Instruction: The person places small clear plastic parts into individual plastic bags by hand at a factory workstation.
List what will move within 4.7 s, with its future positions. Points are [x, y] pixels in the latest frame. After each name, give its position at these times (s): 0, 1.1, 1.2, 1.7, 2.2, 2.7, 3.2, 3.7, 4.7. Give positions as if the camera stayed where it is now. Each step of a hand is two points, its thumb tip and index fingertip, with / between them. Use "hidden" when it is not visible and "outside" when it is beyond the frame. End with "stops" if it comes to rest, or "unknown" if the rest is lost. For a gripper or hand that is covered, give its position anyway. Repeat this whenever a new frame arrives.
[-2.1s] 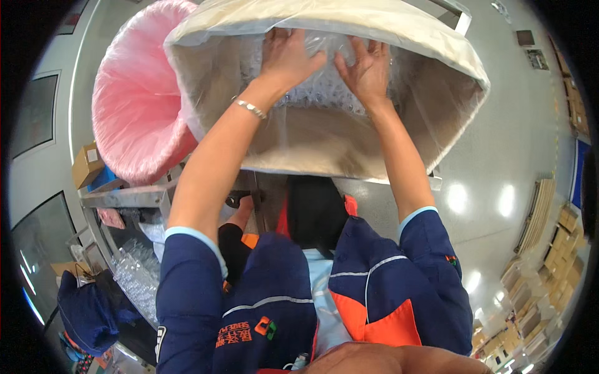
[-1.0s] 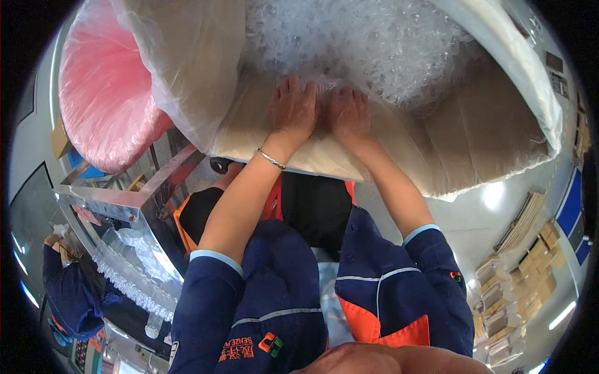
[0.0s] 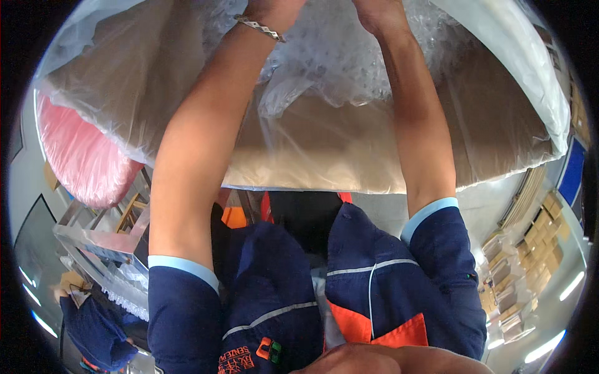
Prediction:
bagged clear bottle: hidden hidden hidden [284, 84] [282, 80] [375, 11] hidden hidden hidden
left hand: outside [290, 101]/[286, 75] [275, 100]/[267, 75] [276, 88]/[275, 72] [266, 70]/[276, 61] [393, 5]/[391, 13] outside outside [212, 288]/[215, 285]
right hand: outside [356, 91]/[357, 73] [358, 87]/[357, 66] outside outside [421, 29]/[431, 16] [418, 10]/[424, 0] [402, 4]/outside [445, 0]/outside

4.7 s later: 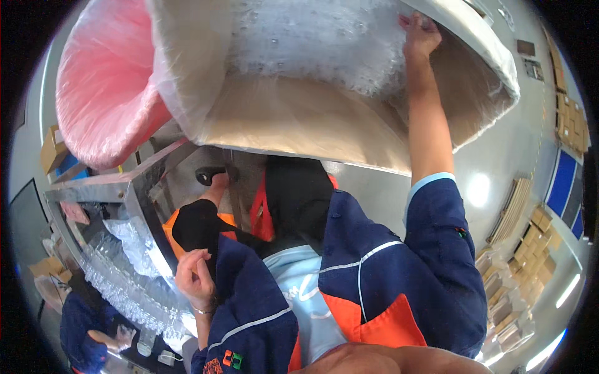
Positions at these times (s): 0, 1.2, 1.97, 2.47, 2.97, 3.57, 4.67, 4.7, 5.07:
bunch of bagged clear bottles: hidden [115, 236] [258, 120] [372, 78] hidden hidden hidden hidden hidden
bagged clear bottle: hidden [131, 254] [210, 142] [342, 96] [311, 110] [310, 115] [300, 116] stops
left hand: [198, 256]/[201, 252] [133, 256]/[131, 246] [232, 142]/[212, 122] [369, 103]/[357, 86] [322, 120]/[305, 106] [322, 121]/[313, 109] [313, 120]/[306, 110] [312, 121]/[305, 111] [315, 118]/[309, 108]
right hand: [416, 14]/[421, 12] [135, 257]/[118, 238] [265, 140]/[268, 118] [379, 87]/[394, 72] [417, 39]/[428, 34] [440, 20]/[428, 16] [410, 22]/[411, 17] [407, 21]/[408, 16] [407, 33]/[411, 31]

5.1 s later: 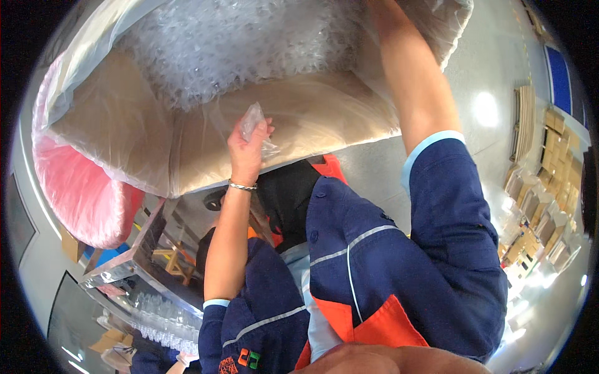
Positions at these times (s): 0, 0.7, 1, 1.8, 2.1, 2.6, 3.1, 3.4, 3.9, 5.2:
small clear plastic bottle: hidden hidden hidden hidden hidden [174, 332] [180, 312] [197, 323] [218, 332] [244, 345]
small clear plastic bottle: hidden hidden hidden hidden hidden [234, 328] [229, 330] [218, 328] stops
left hand: [265, 122]/[258, 112] [300, 137]/[291, 118] [290, 144]/[284, 129] [254, 248]/[243, 231] [250, 343]/[242, 347] [247, 329]/[245, 336] [241, 328]/[237, 331] [235, 331]/[233, 334] [250, 335]/[251, 334] [252, 343]/[251, 346]
right hand: outside outside outside outside [194, 205]/[182, 207] [175, 326]/[168, 338] [181, 311]/[172, 314] [206, 322]/[191, 323] [225, 331]/[208, 334] [237, 347]/[239, 341]

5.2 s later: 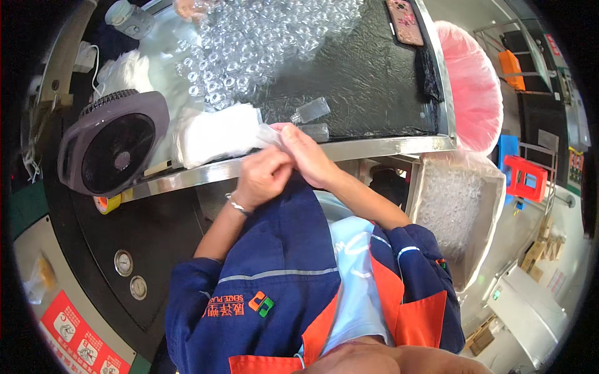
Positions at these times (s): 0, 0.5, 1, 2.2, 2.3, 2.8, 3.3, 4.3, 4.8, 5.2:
small clear plastic bottle: [279, 139] [398, 104] [415, 110] stops
small clear plastic bottle: [314, 133] [314, 133] [314, 133] hidden hidden hidden hidden [345, 128] [343, 114] [338, 114]
small clear plastic bag: [270, 137] [393, 98] [414, 108] stops
left hand: [288, 159]/[289, 158] [284, 128]/[276, 119] [291, 126]/[288, 126] unknown
right hand: [281, 128]/[267, 125] [395, 114]/[403, 110] [326, 117]/[320, 96] [323, 111]/[317, 92] [327, 111]/[322, 94] [325, 107]/[321, 92] [324, 105]/[321, 91] [328, 127]/[337, 93] [341, 117]/[345, 105] [337, 121]/[342, 105]

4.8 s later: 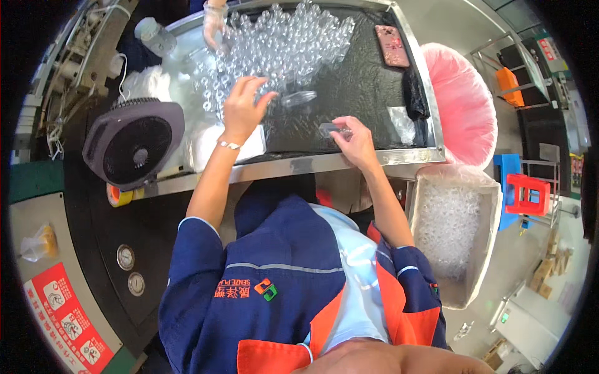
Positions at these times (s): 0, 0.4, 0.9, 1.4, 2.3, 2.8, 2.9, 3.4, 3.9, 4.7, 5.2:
small clear plastic bottle: [299, 98] [299, 98] [299, 98] [299, 98] [248, 149] [251, 144] [250, 148] [295, 134] [337, 124] stops
small clear plastic bottle: [334, 130] [330, 130] [258, 151] [286, 147] [371, 130] stops
small clear plastic bottle: hidden hidden hidden hidden hidden hidden hidden [302, 75] [315, 95] [260, 149] [283, 141]
small clear plastic bag: hidden hidden [253, 153] [288, 146] [371, 129] stops
small clear plastic bag: hidden hidden hidden hidden [237, 148] [245, 142] [247, 147] [289, 133] [333, 121] stops
small clear plastic bag: hidden hidden hidden hidden hidden hidden hidden hidden hidden [247, 140] [275, 138]
left hand: [277, 99]/[268, 84] [236, 141]/[231, 142] [248, 151]/[249, 151] [297, 175]/[294, 173] [252, 149]/[253, 149] [280, 168]/[280, 166] [292, 176]/[292, 171] [245, 142]/[239, 138] [236, 141]/[232, 144] [259, 143]/[261, 140] [302, 168]/[301, 165]
right hand: [333, 133]/[336, 122] [330, 137]/[334, 122] [262, 147]/[253, 146] [293, 152]/[283, 140] [258, 152]/[255, 143] [274, 143]/[267, 141] [275, 147]/[264, 141] [326, 109]/[327, 86] [316, 105]/[332, 79] [276, 142]/[267, 140] [294, 143]/[284, 132]

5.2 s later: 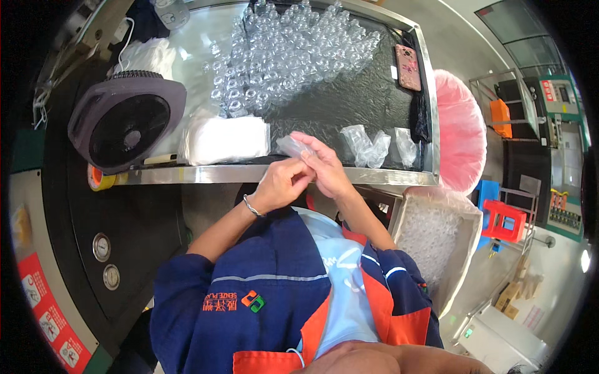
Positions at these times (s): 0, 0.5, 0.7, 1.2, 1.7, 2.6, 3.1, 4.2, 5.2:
small clear plastic bottle: [298, 149] [348, 139] [348, 139] [348, 139] [348, 139] [348, 139] [348, 139] hidden hidden
small clear plastic bottle: hidden hidden [296, 99] [277, 163] [292, 152] [335, 141] [335, 141] [341, 136] [348, 131]
small clear plastic bottle: hidden hidden hidden [284, 127] [284, 127] [267, 144] [270, 154] [331, 135] [335, 135]
small clear plastic bag: [293, 146] [346, 137] [346, 137] [346, 137] [346, 137] [346, 137] [346, 137] hidden hidden
small clear plastic bag: hidden hidden hidden [266, 154] [287, 150] [332, 139] [332, 139] [341, 134] [348, 129]
small clear plastic bag: hidden hidden hidden hidden hidden [261, 145] [267, 154] [326, 133] [331, 132]
left hand: [307, 177]/[307, 175] [246, 145]/[240, 142] [243, 140]/[238, 141] [261, 153]/[262, 150] [306, 187]/[305, 183] [252, 144]/[254, 142] [295, 180]/[295, 180] [328, 145]/[323, 119] [331, 144]/[332, 120]
right hand: [304, 151]/[294, 137] [293, 105]/[295, 81] [296, 105]/[309, 97] [285, 158]/[274, 149] [302, 151]/[292, 144] [276, 151]/[265, 140] [280, 147]/[269, 137] [331, 148]/[355, 121] [347, 141]/[363, 124]

